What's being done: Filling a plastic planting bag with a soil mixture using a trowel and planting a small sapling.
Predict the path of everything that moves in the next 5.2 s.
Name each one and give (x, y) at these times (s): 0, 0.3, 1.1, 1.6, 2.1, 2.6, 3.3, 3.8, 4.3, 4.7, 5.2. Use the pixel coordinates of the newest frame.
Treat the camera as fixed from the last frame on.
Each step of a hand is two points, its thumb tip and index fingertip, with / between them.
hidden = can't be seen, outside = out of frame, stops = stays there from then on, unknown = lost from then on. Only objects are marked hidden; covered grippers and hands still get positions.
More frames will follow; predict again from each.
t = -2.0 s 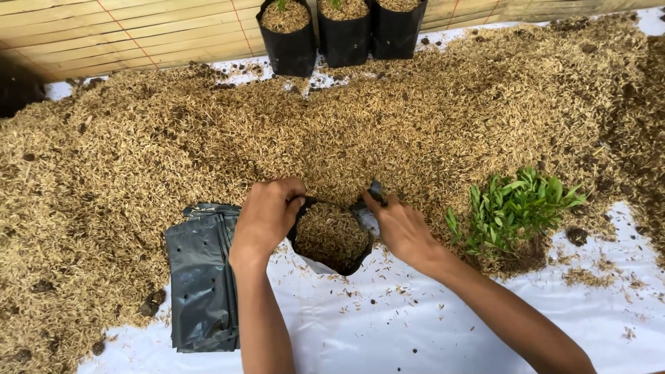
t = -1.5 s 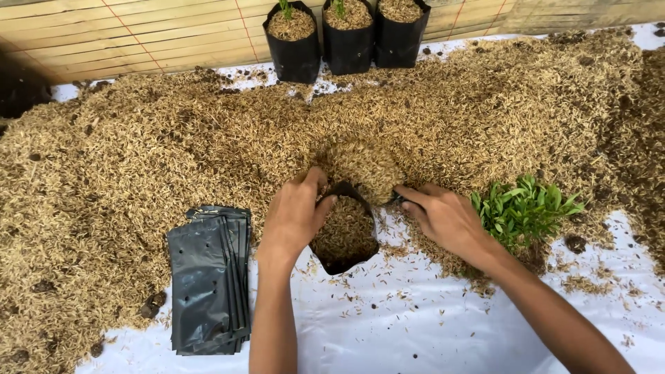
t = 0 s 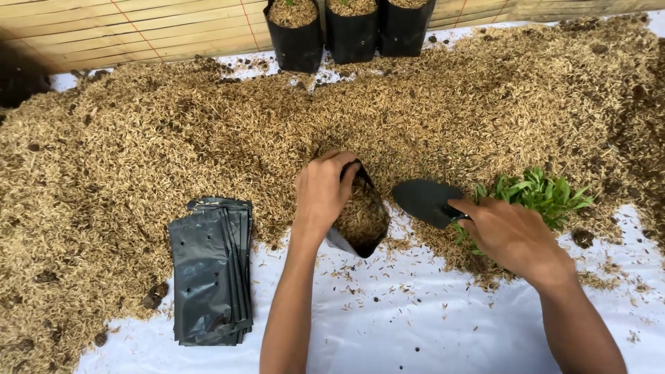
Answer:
black garden trowel: (434, 205) (429, 218) (396, 186) (404, 199) (410, 118) (398, 182) (390, 191) (395, 182) (376, 207) (381, 230) (401, 213)
left hand: (349, 168)/(355, 163) (343, 191)/(338, 163) (313, 200)/(312, 192) (314, 193)/(314, 189) (318, 190)/(320, 186) (316, 190)/(320, 186) stops
right hand: (466, 219)/(456, 197) (456, 236)/(445, 220) (420, 196)/(407, 179) (451, 209)/(420, 185) (411, 162)/(395, 145) (381, 184)/(376, 181) (377, 190)/(371, 184) (385, 180)/(376, 175) (366, 207)/(354, 206) (380, 228)/(370, 230) (399, 215)/(387, 213)

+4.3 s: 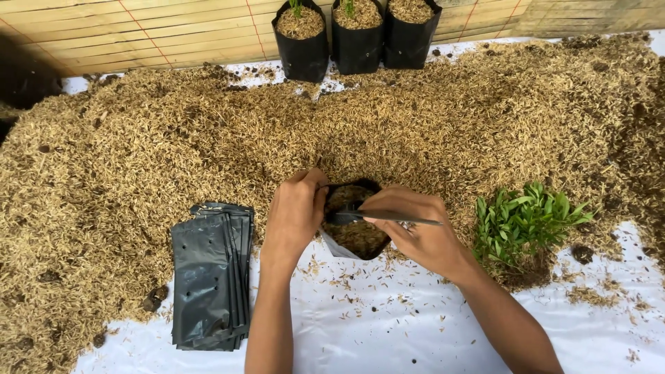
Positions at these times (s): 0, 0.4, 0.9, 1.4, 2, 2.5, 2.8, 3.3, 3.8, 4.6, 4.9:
black garden trowel: (382, 216) (387, 239) (407, 223) (407, 200) (388, 237) (379, 226) (395, 209) (378, 195) (433, 159) (373, 177) (382, 178)
left hand: (322, 191)/(325, 189) (321, 191)/(324, 188) (322, 191)/(325, 187) (322, 194)/(326, 189) (322, 191)/(325, 187) (322, 191)/(326, 186) (320, 190)/(324, 187) (323, 189)/(324, 180) (317, 196)/(322, 191) (306, 200)/(309, 197) (314, 198)/(313, 194)
right hand: (372, 216)/(360, 214) (385, 238)/(375, 239) (405, 226)/(394, 223) (399, 199)/(391, 193) (379, 232)/(367, 233) (371, 221)/(359, 221) (386, 208)/(375, 207) (371, 200)/(366, 189) (444, 187)/(459, 154) (377, 195)/(368, 181) (390, 192)/(380, 177)

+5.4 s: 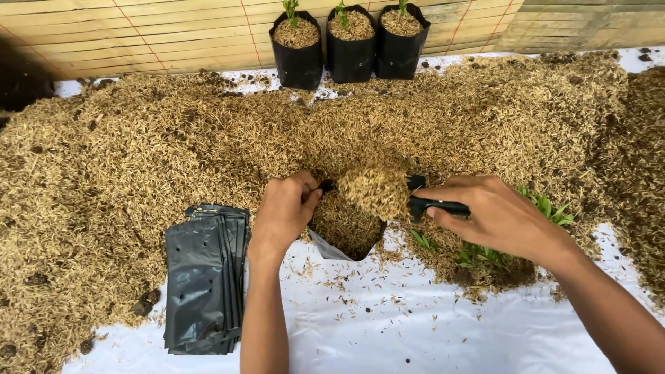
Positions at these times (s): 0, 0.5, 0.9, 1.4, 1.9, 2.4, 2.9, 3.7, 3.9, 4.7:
black garden trowel: (407, 197) (381, 183) (420, 171) (400, 189) (380, 224) (379, 184) (376, 187) (372, 221) (374, 217) (369, 202)
right hand: (432, 212)/(417, 192) (421, 195)/(412, 164) (392, 191)/(389, 165) (381, 203)/(375, 184) (381, 233)/(369, 220) (379, 198)/(374, 180) (364, 192)/(358, 177) (369, 230)/(357, 212) (376, 225)/(366, 207) (357, 203)/(353, 201)

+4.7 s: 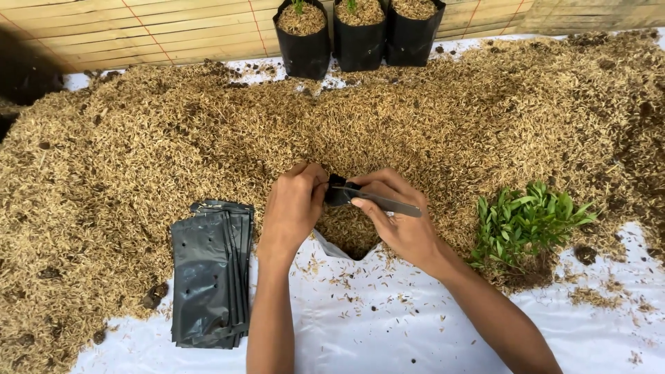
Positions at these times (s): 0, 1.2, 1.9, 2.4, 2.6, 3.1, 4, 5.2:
black garden trowel: (372, 199) (373, 199) (426, 169) (432, 216) (398, 182) (406, 184) (390, 218) (379, 175)
left hand: (321, 187)/(324, 185) (323, 186)/(328, 182) (328, 186)/(332, 184) (306, 189)/(316, 181) (314, 189)/(324, 186) (317, 191)/(319, 185) (315, 194)/(321, 182) (325, 200)/(333, 190)
right hand: (360, 200)/(356, 198) (372, 205)/(365, 198) (455, 199)/(458, 156) (459, 247)/(447, 228) (423, 210)/(407, 191) (428, 199)/(417, 180) (450, 223)/(408, 196) (402, 193)/(388, 179)

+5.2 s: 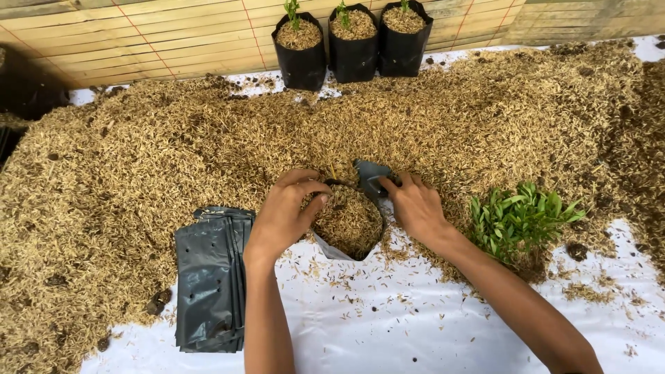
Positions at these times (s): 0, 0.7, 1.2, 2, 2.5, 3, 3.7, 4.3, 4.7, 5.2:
black garden trowel: (374, 179) (402, 173) (385, 149) (410, 181) (411, 175) (383, 204) (369, 205) (409, 194) (367, 188) (401, 167)
open black plastic planting bag: (347, 220) (346, 221) (350, 222) (352, 223) (347, 223) (341, 224) (342, 224) (322, 226) (327, 227) (345, 226)
left hand: (322, 201)/(330, 192) (314, 199)/(323, 189) (336, 228)/(344, 203) (330, 215)/(339, 206) (309, 206)/(312, 193) (312, 208)/(312, 192) (305, 214)/(309, 197) (276, 217)/(275, 201) (284, 217)/(287, 201) (309, 213)/(312, 200)
right hand: (396, 196)/(383, 183) (445, 186)/(426, 170) (419, 180)/(410, 140) (381, 196)/(375, 187) (387, 186)/(382, 182) (361, 207)/(357, 201) (352, 219)/(351, 189) (450, 205)/(441, 189) (398, 200)/(389, 192) (423, 175)/(426, 173)

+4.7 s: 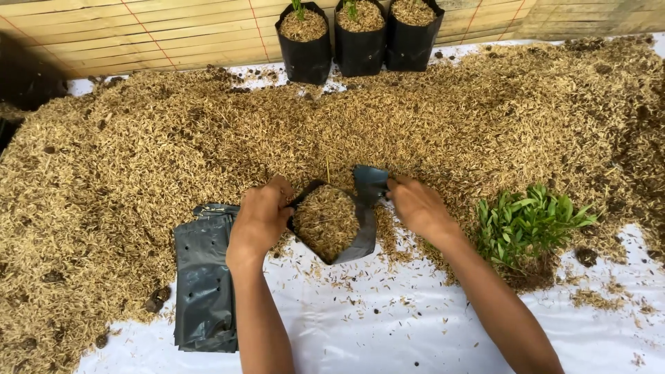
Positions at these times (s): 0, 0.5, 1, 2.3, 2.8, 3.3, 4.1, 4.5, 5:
black garden trowel: (372, 183) (408, 162) (386, 181) (378, 217) (393, 200) (410, 203) (386, 206) (370, 212) (404, 219)
open black plastic planting bag: (331, 222) (350, 222) stops
left hand: (288, 212)/(291, 195) (313, 208)/(316, 195) (312, 189)/(318, 181) (313, 200)/(319, 194) (335, 197)/(329, 186) (335, 213)/(334, 180) (326, 213)/(323, 187) (316, 204)/(317, 199) (320, 205)/(318, 195)
right hand: (404, 196)/(395, 188) (431, 171)/(434, 169) (411, 183)/(419, 177) (370, 221)/(360, 214) (390, 210)/(385, 196) (392, 206)/(382, 189) (379, 205)/(367, 200) (367, 207)/(356, 209) (389, 223)/(380, 219)

